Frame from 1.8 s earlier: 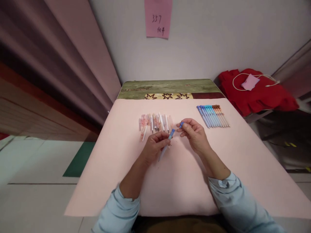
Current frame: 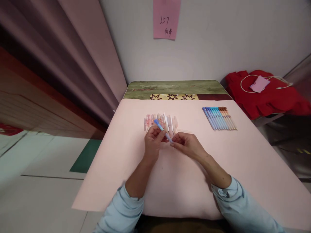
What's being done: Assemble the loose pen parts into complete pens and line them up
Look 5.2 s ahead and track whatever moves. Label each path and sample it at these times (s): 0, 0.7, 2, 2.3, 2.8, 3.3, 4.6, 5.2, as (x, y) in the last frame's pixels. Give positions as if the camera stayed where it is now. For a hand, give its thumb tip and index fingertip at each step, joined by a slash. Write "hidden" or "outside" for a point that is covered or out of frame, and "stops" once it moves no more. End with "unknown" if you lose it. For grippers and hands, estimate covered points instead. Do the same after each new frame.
blue pen body: (165, 132) (176, 119) (205, 117) (205, 118) stops
blue pen cap: (156, 122) (170, 106) (201, 109) stops
translucent pen grip section: hidden hidden (186, 129) (186, 129) (182, 130) (184, 124) (180, 126) (180, 126)
left hand: (166, 131)/(162, 130) (165, 130)/(161, 126) (167, 131)/(163, 128) (168, 131)/(163, 128) (144, 125)/(144, 124) (139, 125)/(137, 124) (174, 146)/(173, 148) (174, 148)/(178, 147)
right hand: (171, 145)/(173, 144) (182, 131)/(183, 131) (210, 126)/(210, 126) (211, 125)/(211, 126) (187, 132)/(186, 130) (185, 127)/(185, 127) (185, 128)/(182, 128) (185, 129)/(182, 129)

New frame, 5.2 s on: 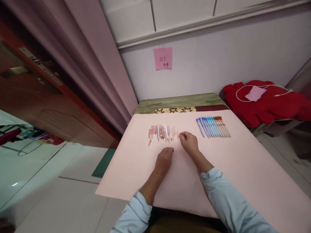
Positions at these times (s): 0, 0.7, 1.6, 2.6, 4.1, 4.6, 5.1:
left hand: (171, 152)/(175, 152) (162, 114)/(163, 115) (163, 110)/(163, 110) (164, 132)/(164, 127) (145, 137)/(147, 139) (154, 143)/(151, 144) (150, 140)/(151, 143)

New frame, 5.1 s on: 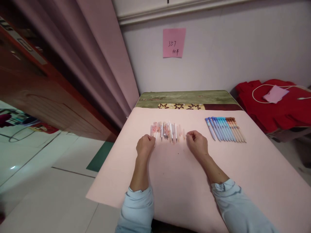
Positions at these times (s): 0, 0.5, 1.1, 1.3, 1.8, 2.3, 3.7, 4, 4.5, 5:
translucent pen grip section: (184, 134) (184, 134) (184, 135) (185, 134) (185, 133) (184, 131) hidden (187, 129) (188, 132) (185, 135)
white pen refill: (155, 134) (154, 133) (157, 136) (158, 139) (157, 139) (168, 138) (192, 159) (191, 160) (173, 137) (176, 139)
pale pink pen barrel: hidden hidden (155, 135) (158, 148) hidden hidden hidden hidden (171, 142) (174, 145)
left hand: (152, 139)/(152, 142) (153, 137)/(153, 138) (157, 141)/(156, 144) (158, 145)/(156, 148) (157, 144)/(156, 147) (169, 137)/(165, 139) (194, 166)/(191, 163) (186, 161)/(187, 159) (169, 140)/(170, 139) (173, 140)/(173, 141)

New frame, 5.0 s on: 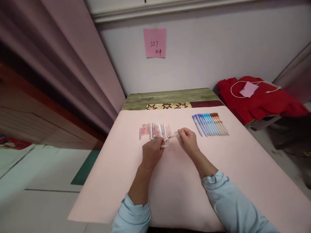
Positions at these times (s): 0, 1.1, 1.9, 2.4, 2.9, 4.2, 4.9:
translucent pen grip section: (174, 135) (174, 131) (166, 141) stops
white pen refill: (166, 140) (172, 127) (160, 136) (159, 137) (159, 137) hidden hidden
pale pink pen barrel: (164, 146) (148, 133) (143, 134) (145, 133) (146, 132) (151, 133) (151, 134)
left hand: (163, 142)/(162, 143) (150, 134)/(151, 136) (145, 133)/(146, 133) (146, 134)/(146, 131) (151, 134)/(150, 130) (157, 136)/(155, 132) (157, 136)/(156, 136)
right hand: (179, 130)/(180, 136) (176, 133)/(174, 130) (169, 143)/(170, 141) (167, 145)/(169, 143) stops

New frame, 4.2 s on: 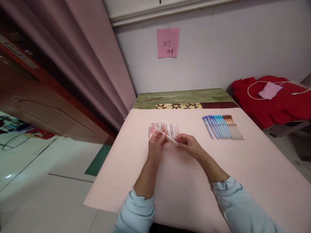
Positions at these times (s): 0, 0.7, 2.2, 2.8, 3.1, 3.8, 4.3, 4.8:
left hand: (166, 134)/(164, 131) (166, 134)/(165, 135) (168, 135)/(166, 137) (167, 134)/(165, 136) (167, 134)/(165, 136) (169, 135)/(165, 138) (168, 135)/(167, 137) (168, 135)/(167, 136)
right hand: (175, 146)/(176, 142) (176, 145)/(176, 143) (176, 144)/(174, 143) (176, 141)/(174, 140) (175, 144)/(178, 142) (174, 145)/(176, 142) (175, 142)/(175, 143) (178, 138)/(177, 145)

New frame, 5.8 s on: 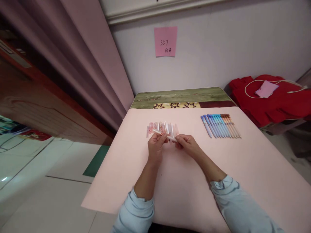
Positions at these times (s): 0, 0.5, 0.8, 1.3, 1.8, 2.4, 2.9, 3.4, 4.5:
translucent pen grip section: (173, 140) (171, 138) (185, 131) (207, 130) hidden hidden (171, 139) (170, 139) (239, 158)
pale pink pen barrel: (158, 132) (157, 131) (157, 131) (158, 132) (158, 131) (159, 131) (158, 131) (159, 131) (234, 149)
left hand: (166, 135)/(165, 136) (166, 134)/(164, 135) (166, 133)/(163, 135) (167, 133)/(164, 136) (166, 134)/(164, 136) (167, 134)/(164, 136) (167, 134)/(163, 136) (167, 134)/(165, 137) (166, 172)/(164, 165)
right hand: (175, 138)/(174, 143) (175, 137)/(173, 143) (188, 127)/(187, 123) (208, 129)/(210, 132) (210, 131)/(212, 133) (208, 128)/(214, 131) (172, 141)/(171, 141) (174, 139)/(172, 146) (243, 161)/(241, 161)

